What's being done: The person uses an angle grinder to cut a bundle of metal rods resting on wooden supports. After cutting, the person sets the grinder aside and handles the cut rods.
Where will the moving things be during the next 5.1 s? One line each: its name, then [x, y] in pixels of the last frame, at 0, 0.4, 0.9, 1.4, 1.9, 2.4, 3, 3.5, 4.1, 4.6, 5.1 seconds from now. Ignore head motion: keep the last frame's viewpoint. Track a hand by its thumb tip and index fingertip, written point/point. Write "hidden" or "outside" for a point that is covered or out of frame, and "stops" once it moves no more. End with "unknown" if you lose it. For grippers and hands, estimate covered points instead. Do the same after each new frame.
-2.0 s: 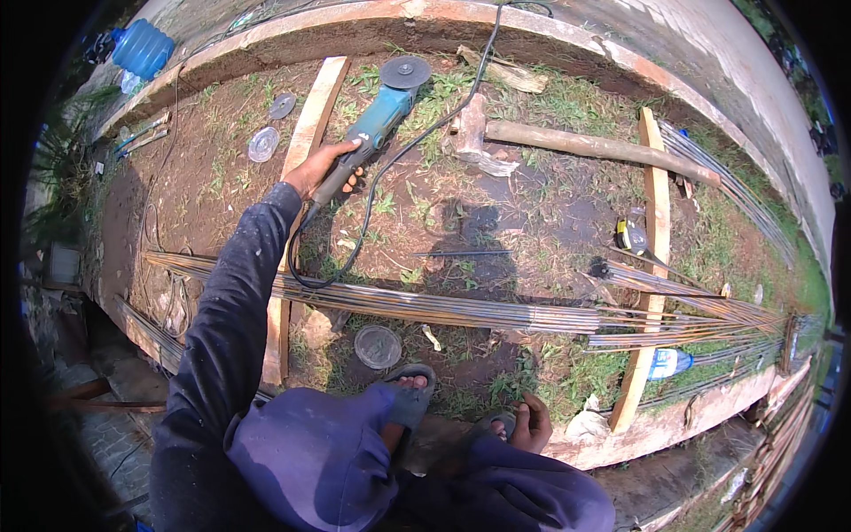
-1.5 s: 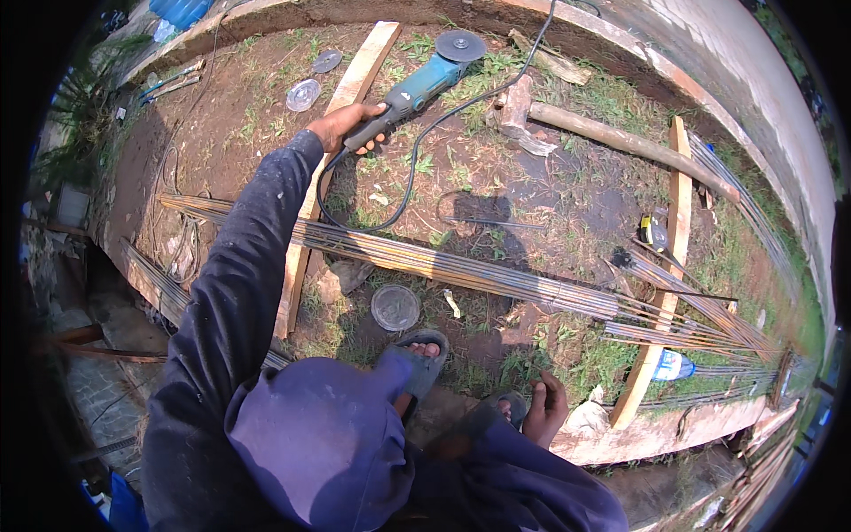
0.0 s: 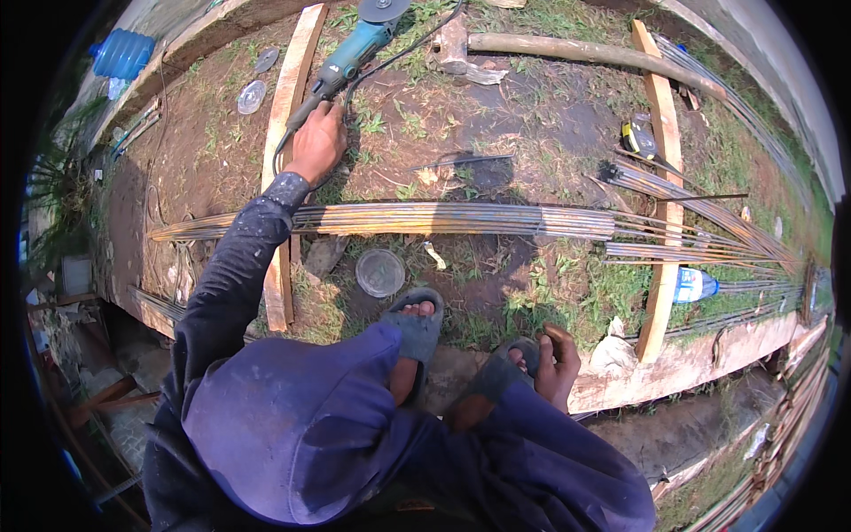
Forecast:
bundle of cut metal rods: [386, 218] [386, 218] [386, 218] [386, 218] [428, 199] [408, 249] [305, 244] [299, 240] [290, 254] [366, 264] [395, 272]
left hand: [339, 125]/[340, 110] [402, 160]/[390, 157] [394, 155]/[385, 150] [439, 231]/[438, 178] [438, 217]/[438, 190] [425, 265]/[430, 245] [372, 256]/[391, 257] [350, 231]/[367, 226] [349, 250]/[356, 254] [341, 267]/[365, 272] [488, 284]/[499, 270]
right hand: [547, 340]/[548, 329] [544, 341]/[542, 335] [516, 343]/[522, 337] [523, 334]/[527, 327] [521, 329]/[523, 326] [532, 335]/[540, 325] [493, 287]/[494, 246] [499, 289]/[512, 252] [491, 308]/[512, 271] [476, 294]/[482, 252] [551, 318]/[553, 322]

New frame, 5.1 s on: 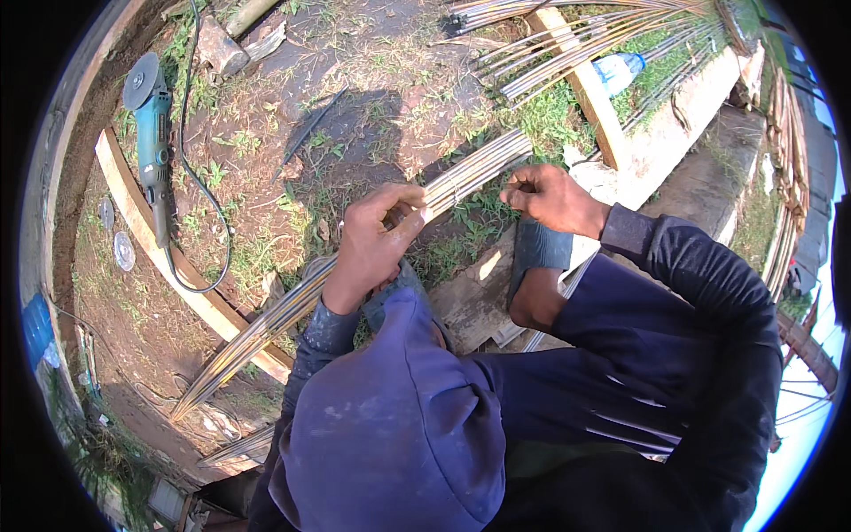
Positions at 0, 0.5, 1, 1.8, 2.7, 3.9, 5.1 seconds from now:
bundle of cut metal rods: [339, 270] [362, 247] [372, 253] [374, 237] [384, 235] [370, 245] [372, 250]
left hand: [421, 215]/[421, 194] [440, 199]/[458, 180] [444, 190]/[457, 183] [444, 191]/[455, 181] [458, 213]/[464, 204] [452, 243]/[450, 220] [457, 221]/[450, 213]
right hand: [505, 196]/[511, 195] [452, 206]/[447, 212] [455, 212]/[448, 211] [461, 215]/[461, 212] [458, 221]/[450, 219] [461, 200]/[468, 205] [465, 199]/[465, 196]

